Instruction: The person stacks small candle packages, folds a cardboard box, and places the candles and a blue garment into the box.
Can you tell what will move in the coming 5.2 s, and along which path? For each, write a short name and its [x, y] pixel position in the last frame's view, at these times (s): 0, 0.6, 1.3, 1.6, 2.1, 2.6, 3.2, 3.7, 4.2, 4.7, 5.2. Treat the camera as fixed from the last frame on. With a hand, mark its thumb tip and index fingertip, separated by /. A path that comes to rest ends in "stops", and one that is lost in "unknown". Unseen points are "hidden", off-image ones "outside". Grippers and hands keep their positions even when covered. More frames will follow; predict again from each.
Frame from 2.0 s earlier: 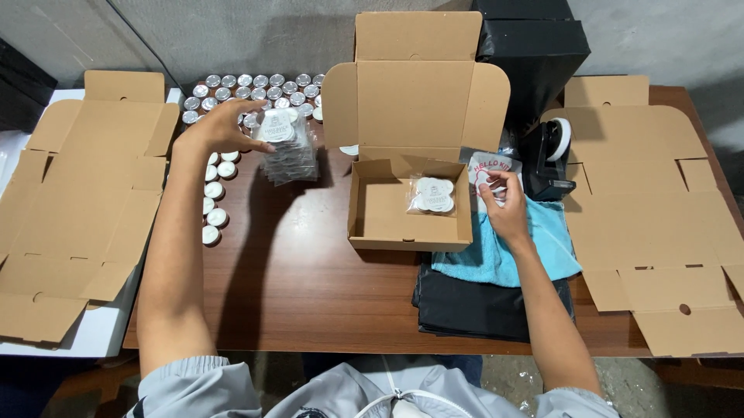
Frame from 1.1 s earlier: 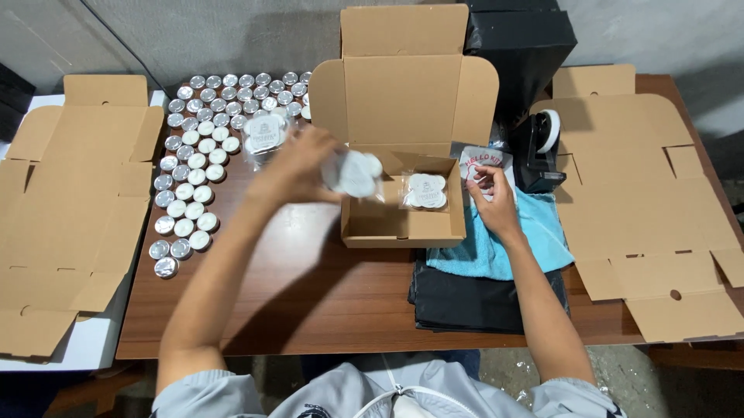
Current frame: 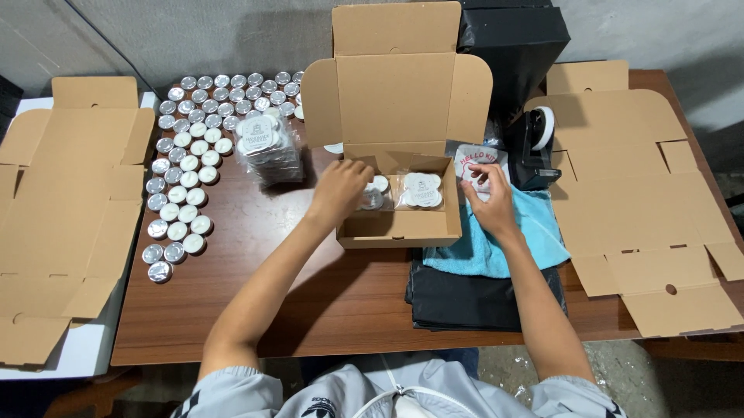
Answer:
clear packet of white tealight candles: [259, 132] [259, 132] [259, 132] [259, 132] [259, 132] [261, 130] [253, 128] [342, 149] [422, 188] stops
left hand: [366, 203]/[368, 177] [349, 193]/[339, 175] [350, 185]/[338, 179] [344, 182]/[338, 180] [298, 185]/[294, 180] [264, 152]/[243, 119] [260, 151]/[232, 117] [337, 179]/[327, 127] [412, 210]/[411, 170] [407, 217]/[414, 178] [341, 161]/[341, 153]
right hand: [464, 182]/[470, 169] [392, 189]/[395, 186] [385, 195]/[386, 192] [387, 198]/[384, 193] [463, 169]/[463, 164] [465, 183]/[464, 181] [460, 187]/[460, 183] [461, 189]/[460, 184] [463, 191]/[460, 184] [461, 192]/[459, 185] [442, 187]/[441, 175]

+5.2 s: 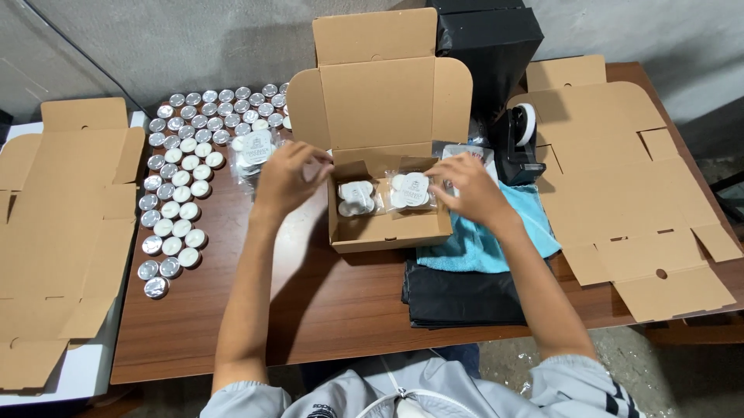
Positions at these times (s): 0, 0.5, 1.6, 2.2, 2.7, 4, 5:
clear packet of white tealight candles: [253, 150] [256, 151] [259, 154] [263, 153] [364, 196] stops
left hand: [329, 167]/[328, 160] [257, 161]/[250, 144] [269, 175]/[241, 136] [273, 180]/[248, 142] [365, 221]/[355, 181] [358, 220]/[367, 184] [343, 208]/[341, 185]
right hand: [429, 187]/[427, 175] [412, 203]/[410, 184] [463, 172]/[465, 163] [455, 180]/[456, 171] [450, 183]/[453, 173] [453, 180]/[454, 172] [383, 197]/[385, 183]

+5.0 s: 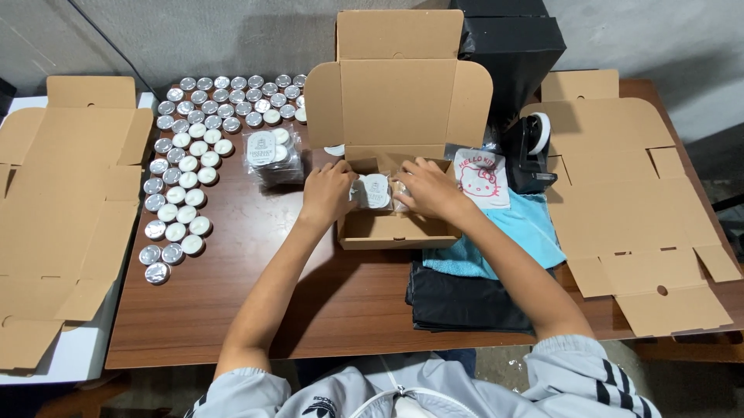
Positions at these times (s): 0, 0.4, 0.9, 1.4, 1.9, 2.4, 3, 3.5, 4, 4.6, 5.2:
left hand: [353, 205]/[352, 181] [353, 204]/[356, 180] [357, 214]/[356, 181] [354, 211]/[354, 179] [358, 213]/[363, 173] [359, 209]/[366, 183] [359, 210]/[367, 184] [358, 210]/[367, 184] [359, 210]/[367, 185] [359, 210]/[366, 184] [358, 210]/[364, 180]
right hand: [396, 196]/[397, 182] [395, 187]/[399, 182] [394, 195]/[394, 189] [388, 200]/[385, 197] [399, 196]/[397, 187] [403, 202]/[403, 187] [401, 209]/[405, 198] [407, 203]/[406, 185] [408, 201]/[406, 184] [411, 205]/[408, 194] [395, 212]/[395, 206]

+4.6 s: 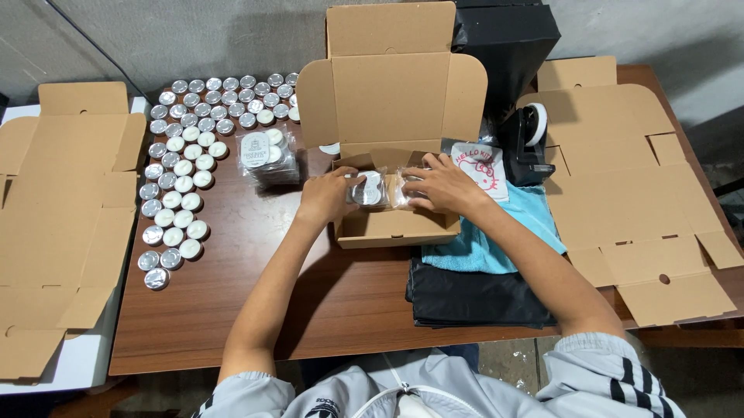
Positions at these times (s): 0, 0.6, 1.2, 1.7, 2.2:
right hand: [407, 202]/[404, 190] [392, 209]/[391, 203] [382, 203]/[390, 195] [375, 201]/[385, 197] [378, 208]/[382, 200]

